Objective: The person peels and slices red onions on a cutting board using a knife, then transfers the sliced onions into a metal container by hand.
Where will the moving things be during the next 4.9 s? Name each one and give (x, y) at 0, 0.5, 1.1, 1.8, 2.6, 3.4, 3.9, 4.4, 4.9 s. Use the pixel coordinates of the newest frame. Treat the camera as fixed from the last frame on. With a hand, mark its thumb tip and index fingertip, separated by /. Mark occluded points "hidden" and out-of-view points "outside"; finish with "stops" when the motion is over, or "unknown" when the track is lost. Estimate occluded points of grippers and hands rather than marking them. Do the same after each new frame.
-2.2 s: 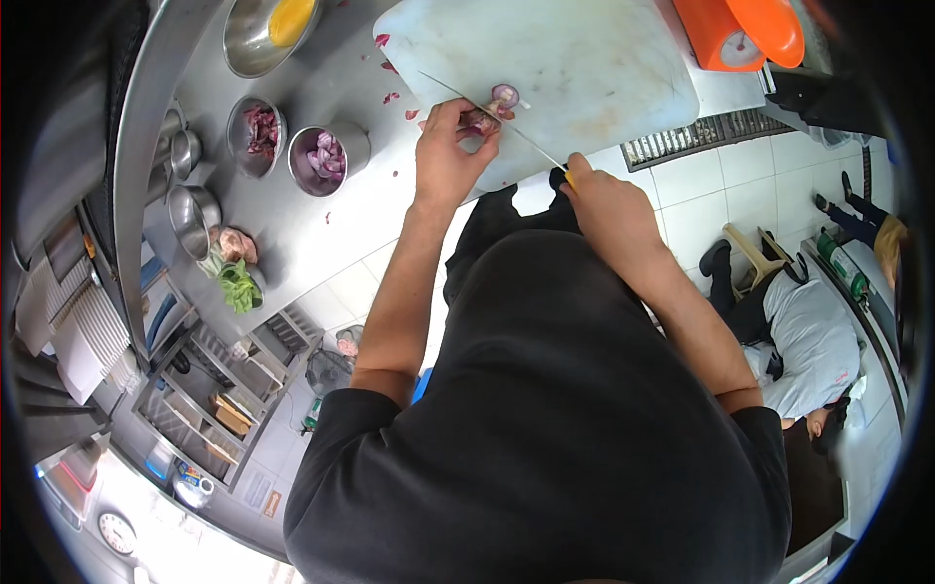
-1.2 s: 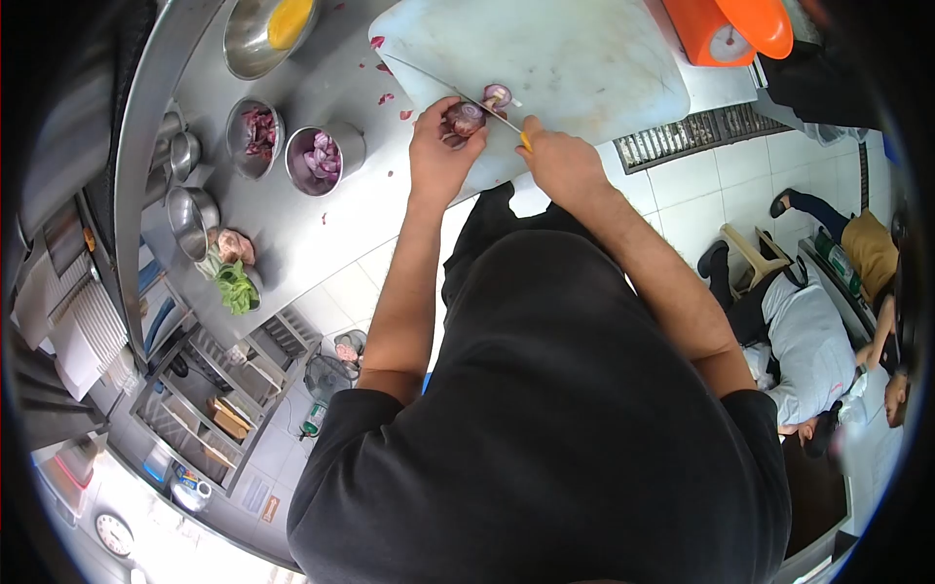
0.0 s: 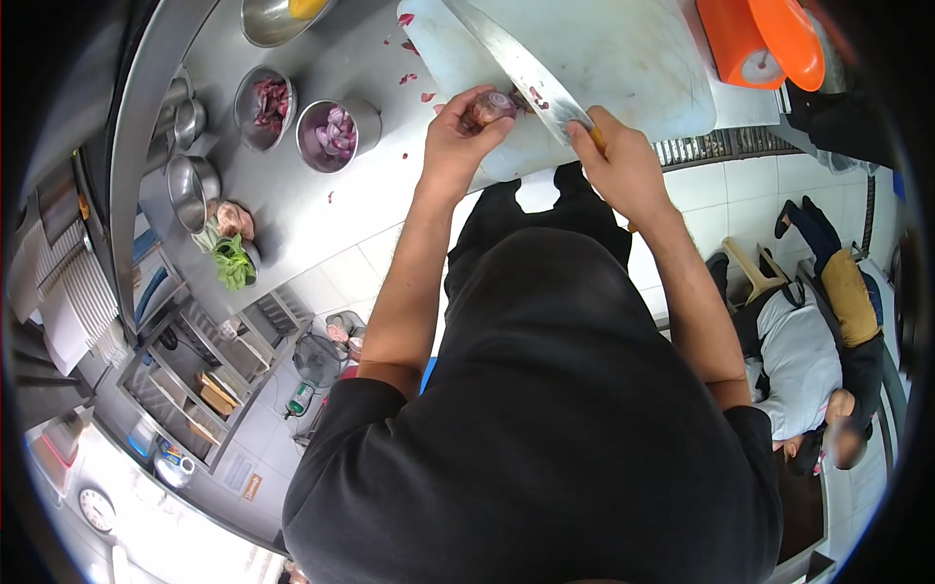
large knife with yellow handle: (541, 88) (544, 96) (543, 106) (549, 116) (550, 116) (548, 119) (554, 123) (560, 126) (563, 126)
red onion: (492, 109) (516, 139) (522, 152) (520, 158) (515, 151) (514, 152) (518, 161) (522, 163) (526, 166)
left hand: (511, 124)/(493, 88) (530, 165)/(527, 109) (514, 143)/(546, 117) (460, 114)/(548, 120) (465, 112)/(538, 107) (468, 115)/(532, 104) (483, 114)/(538, 93) unknown
right hand: (572, 128)/(590, 140) (548, 159)/(584, 137) (533, 177)/(583, 144) (534, 181)/(592, 157) (530, 176)/(587, 160) (528, 177)/(586, 172) (536, 184)/(583, 175) (540, 186)/(579, 174) (548, 181)/(592, 181)

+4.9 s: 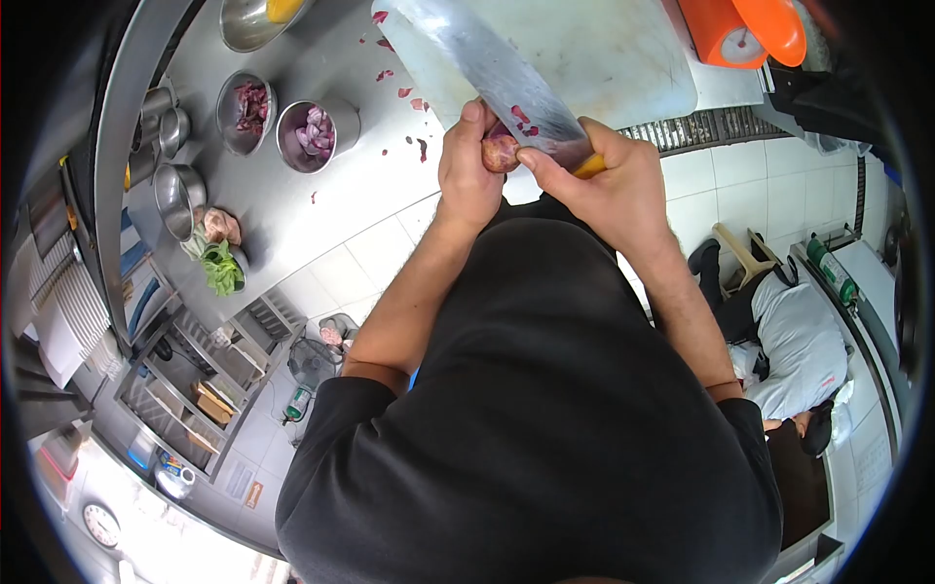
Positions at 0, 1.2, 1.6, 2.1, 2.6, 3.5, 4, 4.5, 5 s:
large knife with yellow handle: (533, 108) (540, 92) (515, 96) (490, 59) (478, 63) (493, 81) (485, 85) (485, 87) (477, 91)
red onion: (500, 150) (511, 148) (482, 117) (423, 93) (451, 98) (445, 100) (443, 107) (447, 111) (450, 119)
curled red onion skin: hidden hidden (495, 144) (491, 96) (447, 96) (362, 102) stops
left hand: (454, 102)/(522, 100) (489, 120)/(531, 111) (451, 97)/(480, 80) (397, 80)/(431, 64) (430, 79)/(458, 71) (421, 80)/(450, 73) (413, 82)/(449, 69) (420, 85)/(455, 79) (422, 83)/(457, 79)
right hand: (521, 163)/(567, 162) (536, 144)/(547, 136) (514, 151)/(527, 140) (483, 105)/(528, 86) (464, 112)/(496, 92) (489, 125)/(515, 118) (478, 129)/(501, 118) (478, 135)/(508, 119) (475, 141)/(509, 113)

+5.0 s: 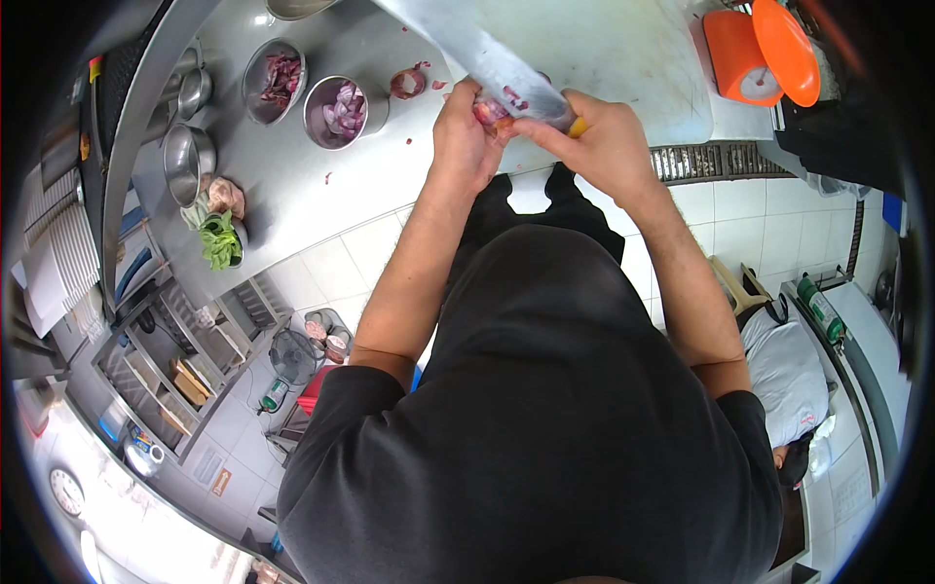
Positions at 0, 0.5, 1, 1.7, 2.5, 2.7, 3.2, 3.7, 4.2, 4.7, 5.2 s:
large knife with yellow handle: (523, 89) (536, 77) (530, 91) (536, 83) (534, 81) (538, 77) (537, 77) (549, 69) (536, 83) (562, 75) (552, 70)
red onion: (492, 111) (503, 108) (494, 110) (488, 94) (492, 93) (494, 92) (496, 92) (508, 95) (506, 102) (512, 90) (509, 93)
left hand: (471, 73)/(505, 75) (487, 75)/(511, 84) (479, 72)/(514, 76) (458, 62)/(497, 65) (468, 60)/(502, 58) (472, 59)/(500, 57) (475, 62)/(510, 57) (485, 64)/(516, 71) (487, 69)/(519, 67) (489, 58)/(519, 74) (486, 58)/(509, 70)
right hand: (516, 134)/(547, 116) (522, 116)/(557, 112) (517, 138)/(543, 130) (528, 127)/(564, 130) (525, 127)/(559, 126) (523, 121)/(561, 123) (523, 121)/(568, 122) (524, 113)/(574, 115) (524, 128)/(564, 130) (542, 133)/(582, 118) (524, 119)/(565, 107)

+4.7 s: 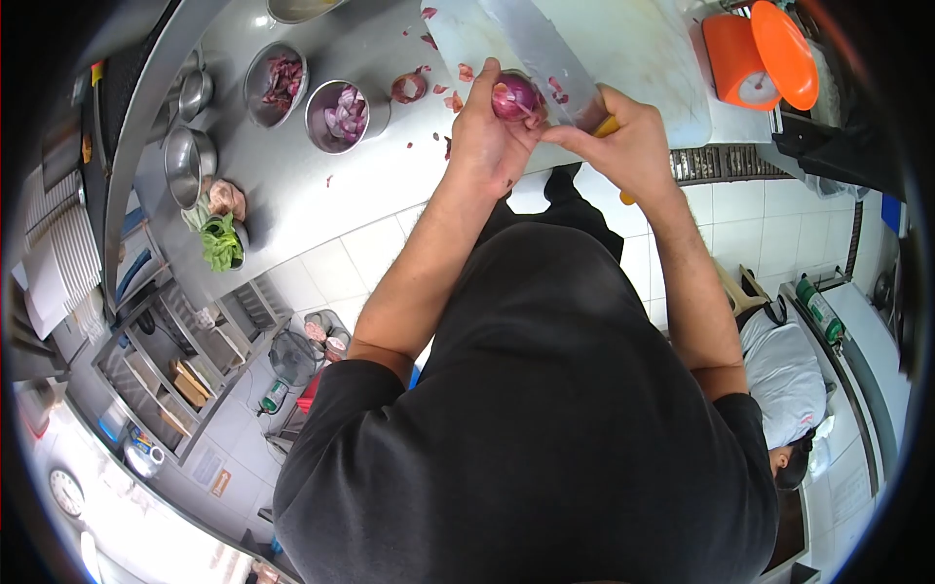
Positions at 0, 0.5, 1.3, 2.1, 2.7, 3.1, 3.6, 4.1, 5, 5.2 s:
large knife with yellow handle: (562, 82) (553, 78) (549, 80) (560, 79) (552, 84) (522, 108) (566, 89) (549, 89) (544, 76) (544, 77)
right hand: (542, 139)/(582, 124) (524, 127)/(565, 113) (528, 122)/(562, 124) (539, 142)/(590, 113) (532, 123)/(577, 128) (523, 164)/(560, 135) (538, 156)/(594, 131) (523, 145)/(588, 133) (521, 143)/(590, 122) (520, 144)/(588, 122)

